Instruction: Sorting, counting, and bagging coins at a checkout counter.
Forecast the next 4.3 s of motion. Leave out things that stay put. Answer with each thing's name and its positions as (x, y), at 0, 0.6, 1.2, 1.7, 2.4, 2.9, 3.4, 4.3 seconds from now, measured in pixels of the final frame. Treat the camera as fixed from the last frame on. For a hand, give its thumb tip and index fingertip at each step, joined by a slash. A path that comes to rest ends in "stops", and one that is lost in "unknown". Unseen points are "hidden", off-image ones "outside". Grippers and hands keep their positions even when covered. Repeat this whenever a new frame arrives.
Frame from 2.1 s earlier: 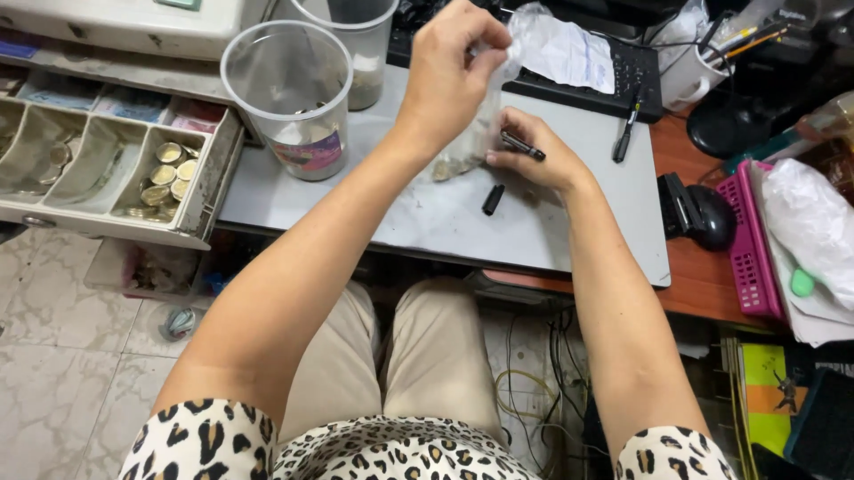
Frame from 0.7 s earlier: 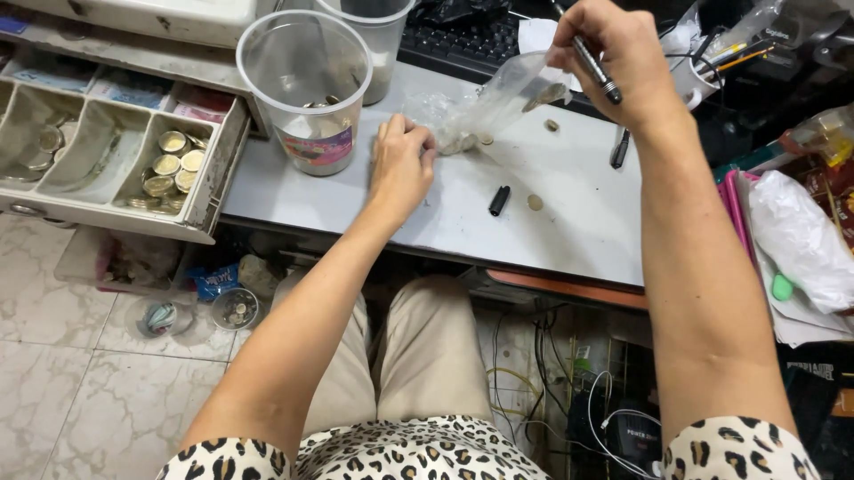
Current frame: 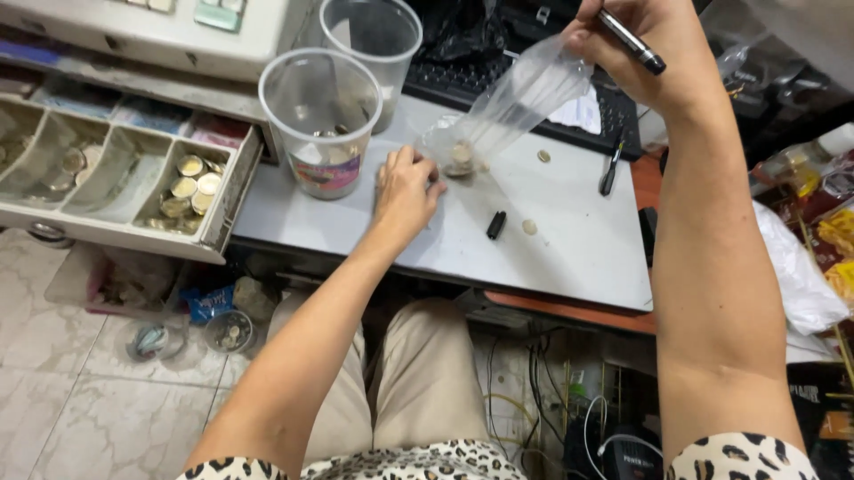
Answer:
clear plastic bag: (500, 109) (511, 94) (494, 108) (450, 158) outside hidden hidden hidden
bunch of gold and silver coins: (460, 160) (452, 150) (444, 142) stops
black marker with red and white label: (630, 40) (645, 12) (654, 65) (512, 207) (213, 310) (547, 157) (553, 190) hidden
left hand: (444, 186)/(433, 179) (495, 115)/(458, 64) (428, 119)/(442, 127) (458, 166)/(456, 128) outside unknown
right hand: (571, 36)/(585, 18) (562, 26)/outside (587, 69)/(615, 46) (466, 181)/(484, 161) (162, 321)/(154, 305) (530, 180)/(544, 189) (581, 193)/(593, 190) (326, 277)/(325, 274)

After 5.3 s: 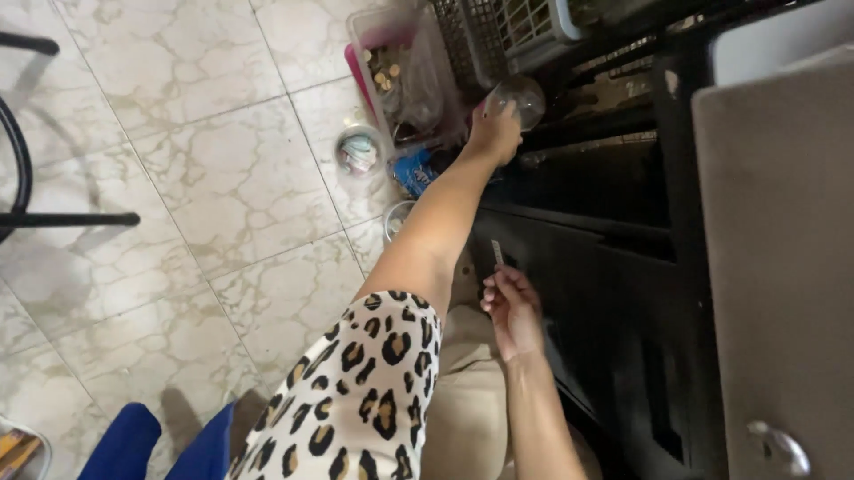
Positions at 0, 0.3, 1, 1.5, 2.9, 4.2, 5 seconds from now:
clear plastic bag: (515, 101) (528, 92) (471, 305) (511, 435) (341, 346) outside outside
left hand: (516, 137)/(515, 122) (497, 81)/(497, 70) (420, 305)/(401, 291) (461, 461)/(470, 431) (341, 358)/(335, 348) outside outside
right hand: (497, 275)/(496, 269) (493, 272)/(492, 265) (533, 290)/(557, 284) (599, 417)/(620, 391) (462, 228)/(465, 218) outside outside

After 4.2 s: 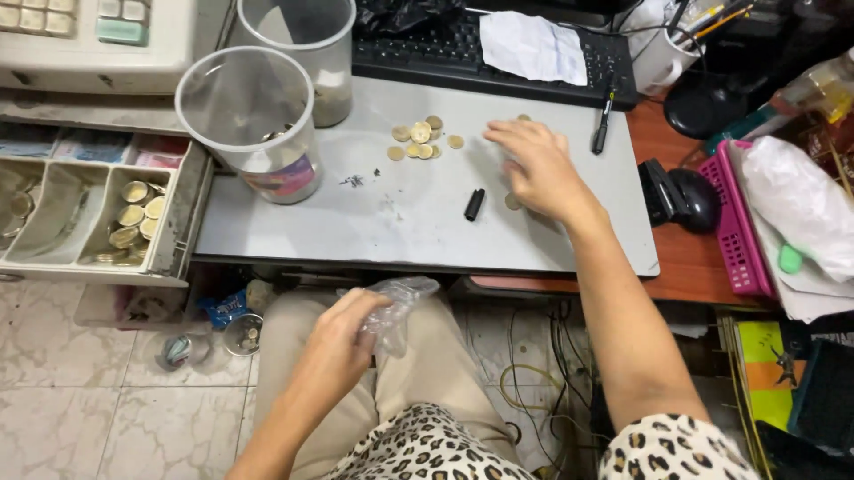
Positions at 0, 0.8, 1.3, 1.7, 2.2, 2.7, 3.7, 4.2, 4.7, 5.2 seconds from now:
clear plastic bag: (392, 307) (413, 311) (397, 304) (392, 302) (404, 298) (389, 306) (373, 305) (381, 304) stops
left hand: (367, 334)/(391, 308) (386, 312)/(394, 328) (380, 316)/(389, 310) (377, 300)/(397, 291) (406, 322)/(409, 282) (388, 334)/(391, 279) (393, 328)/(384, 273) (382, 329)/(370, 274) stops
right hand: (507, 165)/(481, 135) (517, 198)/(517, 157) (507, 206)/(496, 172) (488, 281)/(485, 258) (416, 314)/(404, 316) (411, 187)/(424, 147) (381, 305)/(380, 305) (414, 279)/(414, 213) (398, 204)/(407, 151) (409, 295)/(393, 293)

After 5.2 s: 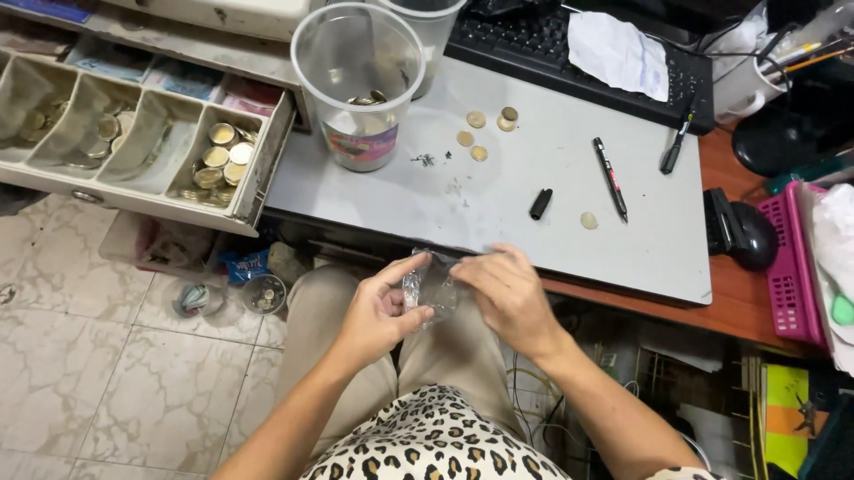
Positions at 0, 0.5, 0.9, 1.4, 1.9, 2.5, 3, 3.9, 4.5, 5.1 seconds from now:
clear plastic bag: (434, 284) (422, 284) (426, 281) (419, 285) (414, 281) (413, 280) (400, 284) (518, 161) (492, 123) (481, 135)
bunch of gold and silver coins: (483, 131) (483, 131) (483, 131) hidden hidden hidden hidden (507, 225) (503, 182) (489, 173)
black marker with red and white label: (610, 179) (610, 179) (610, 179) (610, 179) (610, 179) (610, 179) (610, 179) (610, 179) (605, 148) (534, 122)
left hand: (430, 312)/(425, 255) (417, 312)/(408, 256) (424, 304)/(414, 250) (417, 310)/(407, 254) (414, 303)/(403, 249) (425, 301)/(413, 246) (404, 306)/(388, 246) (536, 191)/(495, 104) (500, 145)/(502, 140) (488, 155)/(483, 131)
right hand: (463, 280)/(449, 275) (442, 218)/(450, 177) (456, 263)/(446, 262) (463, 169)/(475, 139) (460, 206)/(452, 179) (434, 280)/(422, 278) (429, 185)/(443, 134) (597, 164)/(635, 157) (581, 139)/(580, 138) (498, 123)/(505, 127)

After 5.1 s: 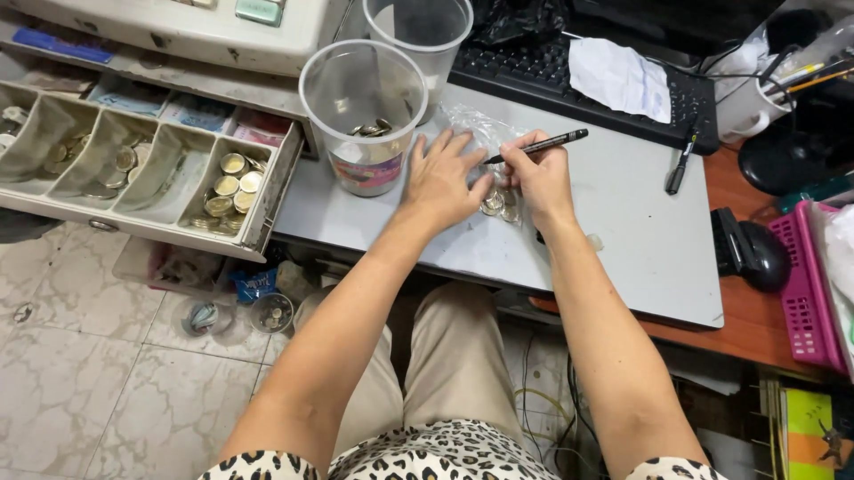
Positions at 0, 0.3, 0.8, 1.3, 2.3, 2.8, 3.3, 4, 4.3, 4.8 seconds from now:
black marker with red and white label: (536, 147) (526, 144) (526, 144) (528, 142) (675, 247) (683, 298) (711, 302) outside outside (778, 65)
black marker cap: (540, 236) (540, 236) (540, 236) (540, 236) (540, 236) (579, 224) (646, 259) hidden hidden hidden
slim black marker: (683, 160) (683, 160) (683, 160) (683, 160) (683, 160) (683, 160) (683, 160) (683, 160) (683, 160) (672, 130)
slim black marker cap: (675, 180) (675, 180) (675, 180) (675, 180) (675, 180) (675, 180) (675, 180) (675, 180) (675, 180) (628, 152)
left hand: (491, 178)/(486, 155) (469, 170)/(485, 155) (464, 175)/(484, 152) (463, 175)/(485, 152) (555, 249)/(540, 225) (565, 217)/(576, 198) (610, 252)/(604, 237) (532, 117)/(538, 102) (538, 129)/(541, 110) (543, 122)/(541, 107)
right hand: (501, 148)/(508, 151) (495, 151)/(501, 155) (494, 150)/(499, 154) (496, 149)/(500, 153) (642, 232)/(646, 220) (639, 283)/(641, 279) (660, 279)/(665, 279) outside (784, 81)/(792, 83) (658, 127)/(661, 133)

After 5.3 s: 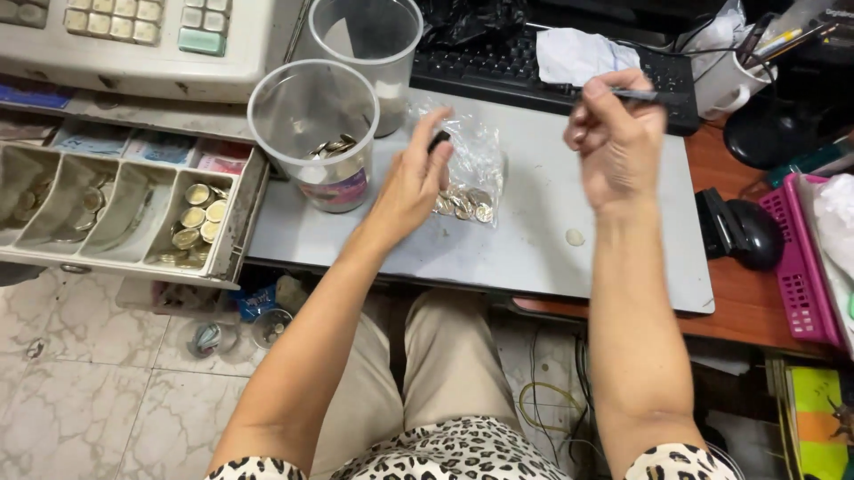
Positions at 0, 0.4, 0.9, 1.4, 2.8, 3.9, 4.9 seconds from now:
slim black marker: (614, 93) (518, 130) (498, 137) (490, 135) (498, 140) (526, 132) (547, 119)
slim black marker cap: (438, 140) (447, 140) (439, 138) (436, 137) (436, 139) (446, 143) (510, 143)
left hand: (449, 148)/(460, 130) (466, 173)/(466, 158) (442, 161)/(457, 145) (436, 166)/(458, 147) (437, 163)/(457, 148) (433, 161)/(465, 165) (448, 152)/(451, 138)
right hand: (586, 84)/(587, 89) (487, 130)/(491, 123) (470, 142)/(476, 137) (467, 148)/(469, 145) (477, 148)/(478, 147) (495, 128)/(497, 129) (528, 117)/(527, 133)

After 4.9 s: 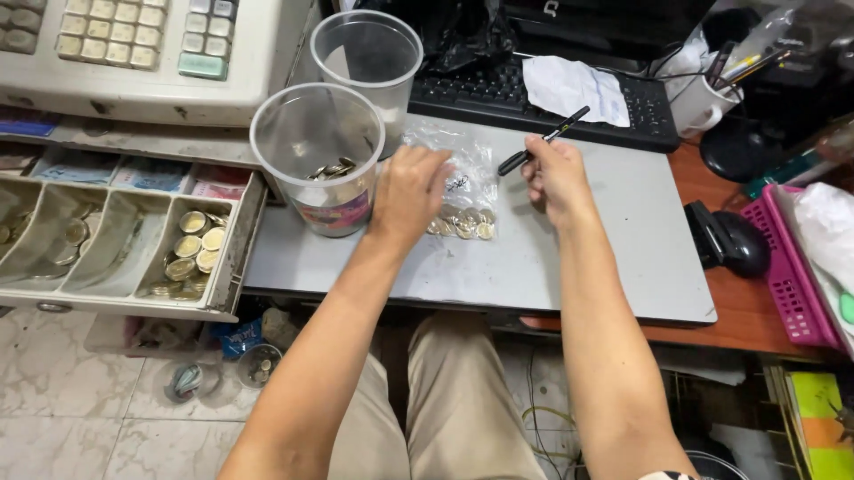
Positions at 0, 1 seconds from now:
slim black marker: (547, 139) (549, 158)
slim black marker cap: (512, 163) (542, 180)
left hand: (451, 173)/(453, 160) (344, 83)/(345, 97)
right hand: (526, 138)/(526, 153) (496, 82)/(534, 95)

